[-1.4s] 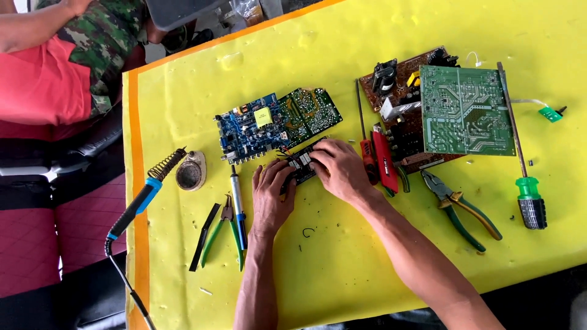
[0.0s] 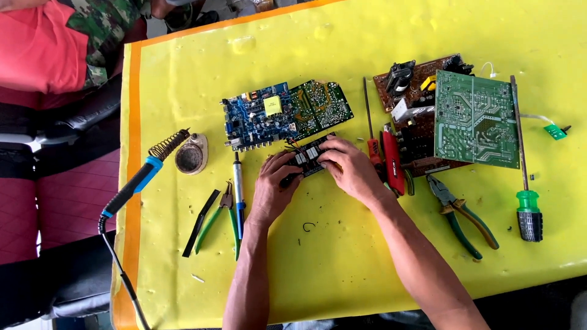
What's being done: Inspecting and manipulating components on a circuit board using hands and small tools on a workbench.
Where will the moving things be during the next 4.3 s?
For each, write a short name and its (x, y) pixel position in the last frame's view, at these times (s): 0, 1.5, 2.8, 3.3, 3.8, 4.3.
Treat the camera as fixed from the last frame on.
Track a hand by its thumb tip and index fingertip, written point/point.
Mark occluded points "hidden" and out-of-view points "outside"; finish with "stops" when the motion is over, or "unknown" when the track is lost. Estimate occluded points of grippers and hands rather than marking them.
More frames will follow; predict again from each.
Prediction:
left hand: (301, 177)/(300, 171) (297, 178)/(292, 170) (289, 184)/(288, 177) (291, 183)/(289, 177) (292, 183)/(290, 172) (285, 171)/(287, 161)
right hand: (324, 163)/(322, 161) (325, 165)/(323, 160) (303, 173)/(302, 170) (302, 173)/(302, 170) (319, 160)/(316, 156) (330, 159)/(328, 148)

